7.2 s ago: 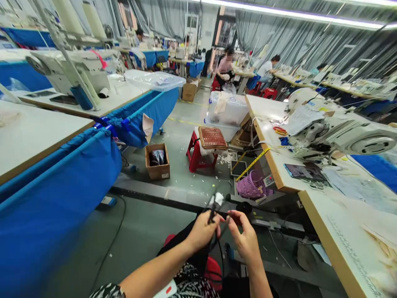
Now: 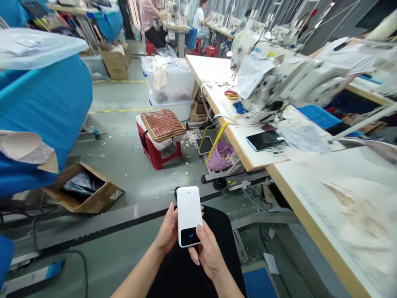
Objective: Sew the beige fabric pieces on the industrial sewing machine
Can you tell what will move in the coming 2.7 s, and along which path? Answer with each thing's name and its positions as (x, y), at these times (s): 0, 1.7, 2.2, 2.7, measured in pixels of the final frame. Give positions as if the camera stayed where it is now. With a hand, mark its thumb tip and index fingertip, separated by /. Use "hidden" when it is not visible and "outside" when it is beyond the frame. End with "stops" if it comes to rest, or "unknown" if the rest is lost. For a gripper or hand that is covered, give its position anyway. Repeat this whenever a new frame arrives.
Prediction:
black cable: hidden (247, 198) (225, 175) (228, 174)
white power bank: (189, 216) (290, 153) (274, 133) (273, 133)
left hand: (175, 202)/(195, 205) (304, 158)/(280, 146) (289, 130)/(269, 130) (282, 124)/(273, 123)
right hand: (197, 221)/(187, 220) (301, 251)/(270, 221) unknown

